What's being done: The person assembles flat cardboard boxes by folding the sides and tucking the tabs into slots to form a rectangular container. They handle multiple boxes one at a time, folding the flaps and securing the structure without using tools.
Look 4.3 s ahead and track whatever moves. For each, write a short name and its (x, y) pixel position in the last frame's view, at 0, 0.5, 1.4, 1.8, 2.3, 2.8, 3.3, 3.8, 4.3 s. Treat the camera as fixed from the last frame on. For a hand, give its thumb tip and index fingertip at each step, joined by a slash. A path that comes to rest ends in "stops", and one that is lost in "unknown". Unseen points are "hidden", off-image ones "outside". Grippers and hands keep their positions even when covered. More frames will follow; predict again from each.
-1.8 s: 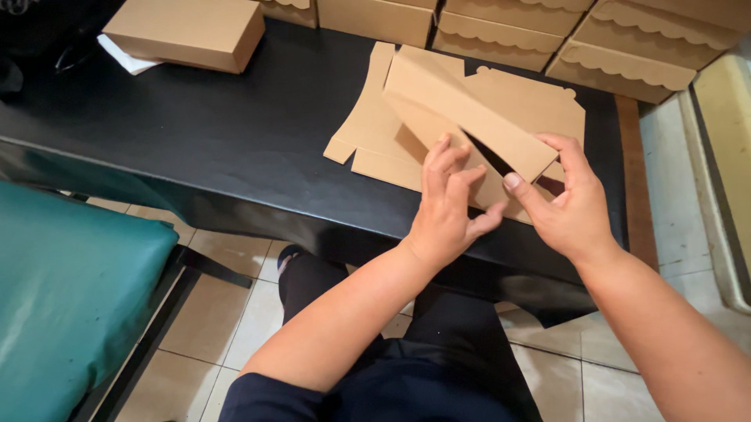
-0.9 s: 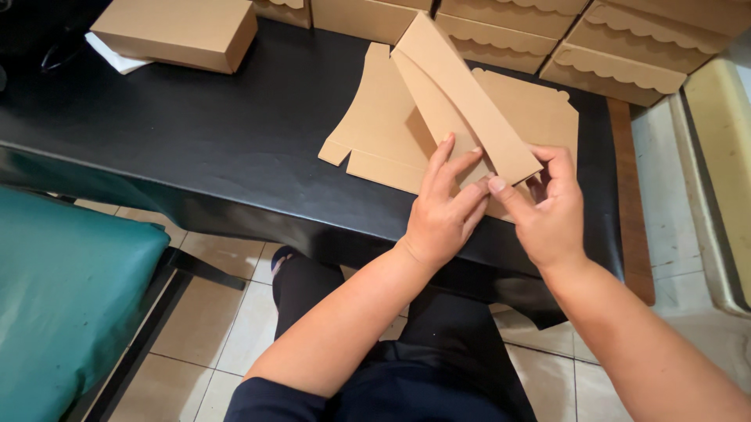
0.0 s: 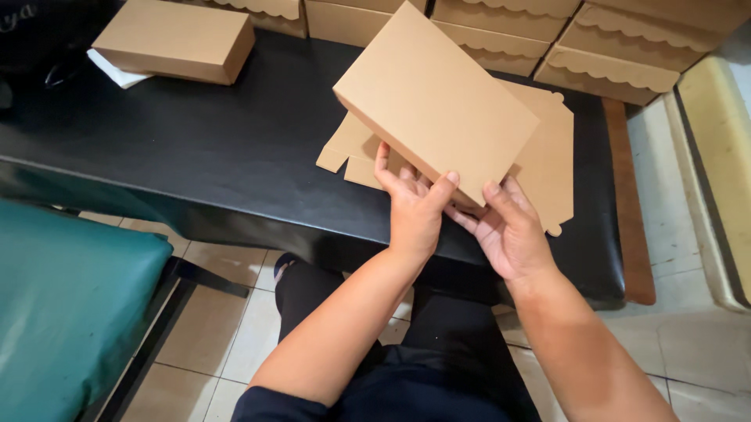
assembled brown cardboard box: (434, 108) (431, 137) (265, 62) (151, 21) (149, 17) (157, 15) stops
bunch of flat cardboard box blanks: (534, 158) (534, 158) (534, 158) (534, 158) (534, 158) (463, 148) (465, 149) (426, 139) (451, 152)
left hand: (452, 177)/(387, 142) (397, 155)/(342, 146) (250, 107)/(190, 114) (130, 28)/(74, 39) (134, 15)/(72, 39) (386, 144)/(344, 118) (386, 144)/(343, 111) (387, 142)/(352, 118) (378, 150)/(342, 124)
right hand: (493, 182)/(479, 157) (489, 206)/(489, 174) (460, 217)/(470, 177) (450, 230)/(447, 205) (449, 234)/(444, 216) (445, 236)/(441, 220) (441, 231)/(439, 215) (463, 182)/(464, 171) (554, 150)/(565, 136)

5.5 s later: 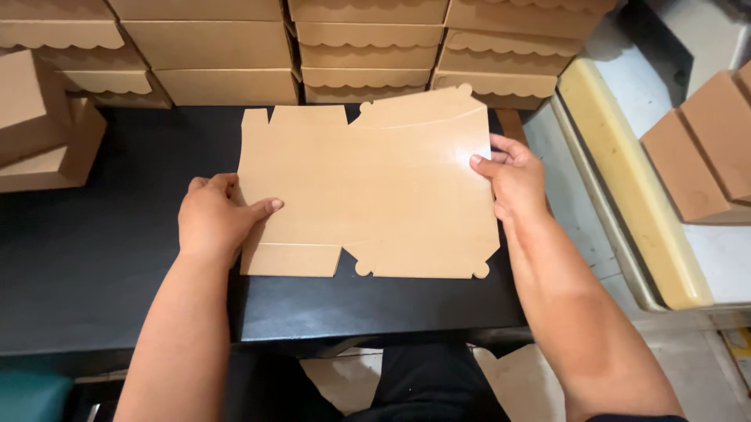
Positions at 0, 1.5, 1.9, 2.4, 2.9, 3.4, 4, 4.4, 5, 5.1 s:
bunch of flat cardboard box blanks: (366, 188) (367, 185) (370, 186) (370, 184) (366, 177) (370, 179) (363, 162) (359, 189) (356, 203) (356, 202)
left hand: (281, 208)/(235, 180) (283, 208)/(233, 181) (281, 209)/(234, 181) (259, 187)/(229, 175) (233, 167)/(225, 155) (239, 168)/(228, 157) (231, 158)/(217, 144) (251, 185)/(245, 151) (263, 201)/(260, 159) (266, 201)/(262, 160)
right hand: (473, 159)/(483, 137) (473, 156)/(484, 123) (476, 154)/(481, 119) (477, 153)/(488, 132) (484, 151)/(496, 136) (478, 150)/(491, 132) (478, 161)/(472, 131) (461, 181)/(454, 140) (456, 174)/(467, 140) (446, 173)/(464, 135)

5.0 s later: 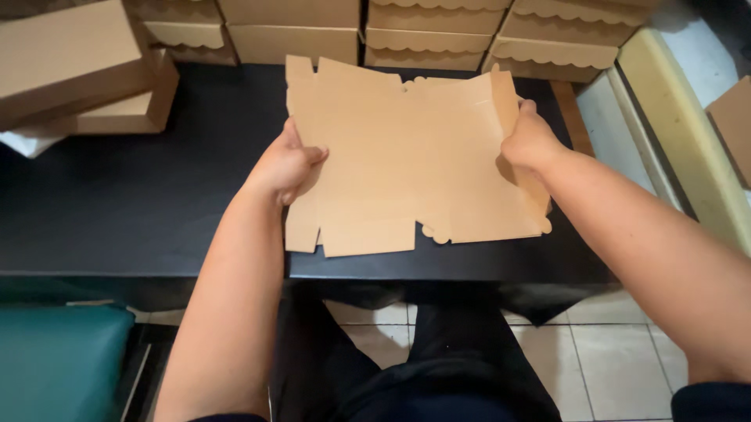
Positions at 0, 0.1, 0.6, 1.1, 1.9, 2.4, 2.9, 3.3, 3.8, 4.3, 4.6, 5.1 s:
bunch of flat cardboard box blanks: (408, 159) (409, 159) (399, 159) (399, 159) (410, 123) (405, 139) (416, 158) (420, 158) (415, 163) (411, 156) (413, 156) (411, 149)
left hand: (323, 151)/(320, 112) (325, 152)/(322, 114) (327, 151)/(323, 115) (324, 150)/(321, 120) (305, 143)/(295, 100) (304, 150)/(296, 107) (317, 152)/(302, 116) (327, 148)/(293, 104) (371, 143)/(313, 111) (309, 115)/(310, 114) (368, 141)/(319, 117) (323, 155)/(273, 105)
right hand: (505, 138)/(518, 105) (496, 136)/(516, 100) (449, 139)/(486, 98) (469, 115)/(473, 111) (529, 86)/(492, 81) (514, 84)/(470, 91) (493, 101)/(459, 98) (490, 101)/(457, 100) (495, 97)/(461, 93) (498, 91)/(462, 92) (492, 93)/(464, 93) (509, 88)/(481, 92)

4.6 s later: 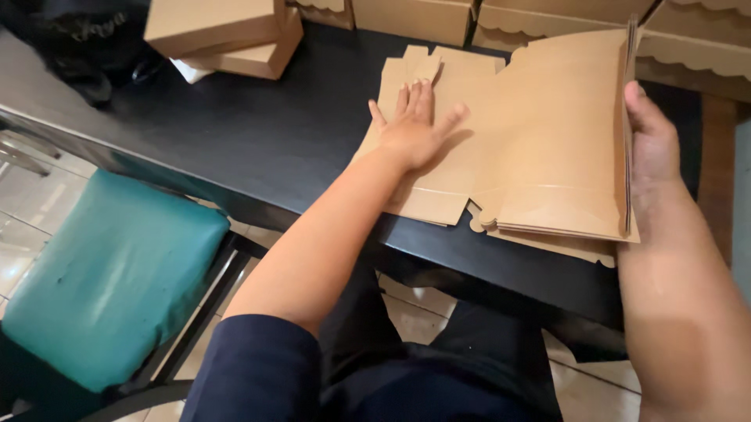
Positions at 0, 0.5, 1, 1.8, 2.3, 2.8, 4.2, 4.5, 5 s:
bunch of flat cardboard box blanks: (510, 138) (511, 130) (505, 113) (528, 120) (514, 47) (503, 99) (440, 166) stops
left hand: (466, 112)/(425, 78) (418, 117)/(385, 58) (392, 106)/(398, 77) (468, 186)/(512, 141) (403, 151)/(416, 141) (368, 193)/(372, 167) (373, 196)/(344, 158) (384, 202)/(315, 147) (398, 222)/(415, 176)
right hand: (630, 83)/(594, 79) (655, 81)/(617, 81) (639, 104)/(622, 67) outside/(642, 47) (633, 97)/(633, 72) (597, 135)/(592, 129) (446, 247)/(424, 156) (450, 232)/(428, 165) (462, 228)/(424, 176)

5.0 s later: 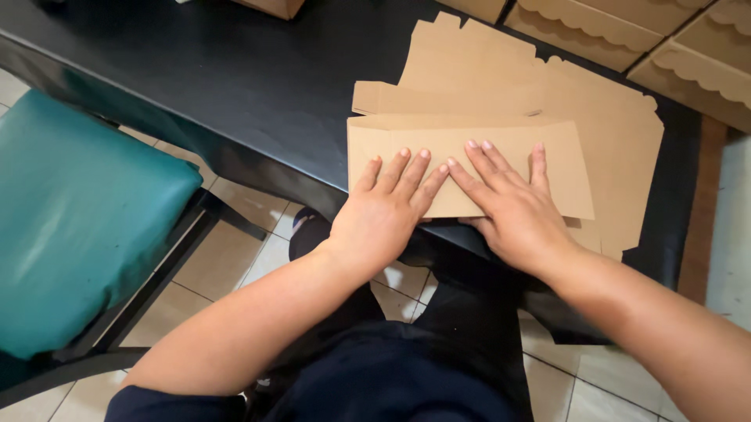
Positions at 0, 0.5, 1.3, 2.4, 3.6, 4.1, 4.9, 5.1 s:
bunch of flat cardboard box blanks: (467, 158) (498, 116) (510, 103) (430, 142) (509, 183) (484, 173) (421, 179) (415, 177)
left hand: (414, 206)/(443, 159) (422, 132)/(442, 110) (459, 98)/(473, 91) (349, 183)/(312, 143) (416, 157)/(419, 111) (469, 222)/(485, 173) (465, 251)/(479, 199) (445, 255)/(448, 201)
right hand: (475, 219)/(449, 161) (483, 146)/(482, 126) (559, 104)/(568, 98) (516, 226)/(526, 188) (660, 98)/(595, 101) (587, 124)/(553, 117) (436, 158)/(438, 126) (424, 161)/(432, 127)

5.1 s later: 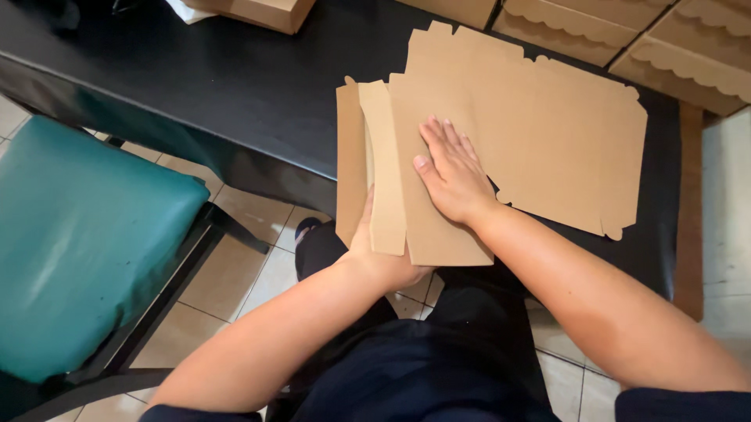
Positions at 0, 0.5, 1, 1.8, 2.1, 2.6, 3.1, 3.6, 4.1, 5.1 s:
bunch of flat cardboard box blanks: (413, 173) (426, 173) (425, 158) (493, 137) (499, 126) (518, 140) (535, 144) (541, 145) (539, 137) (542, 134)
left hand: (447, 244)/(447, 193) (444, 279)/(434, 209) (447, 236)/(448, 188) (425, 181)/(383, 118) (458, 172)/(408, 100) (406, 153)/(402, 82) (406, 143)/(396, 89) (417, 165)/(411, 120) (416, 176)/(414, 119) (441, 176)/(446, 123)
right hand: (421, 158)/(426, 126) (440, 136)/(445, 106) (465, 217)/(487, 149) (546, 229)/(545, 208) (543, 228)/(542, 209) (560, 211)/(563, 189) (520, 235)/(539, 193) (452, 207)/(446, 189) (450, 173)/(447, 170) (470, 177)/(479, 152)

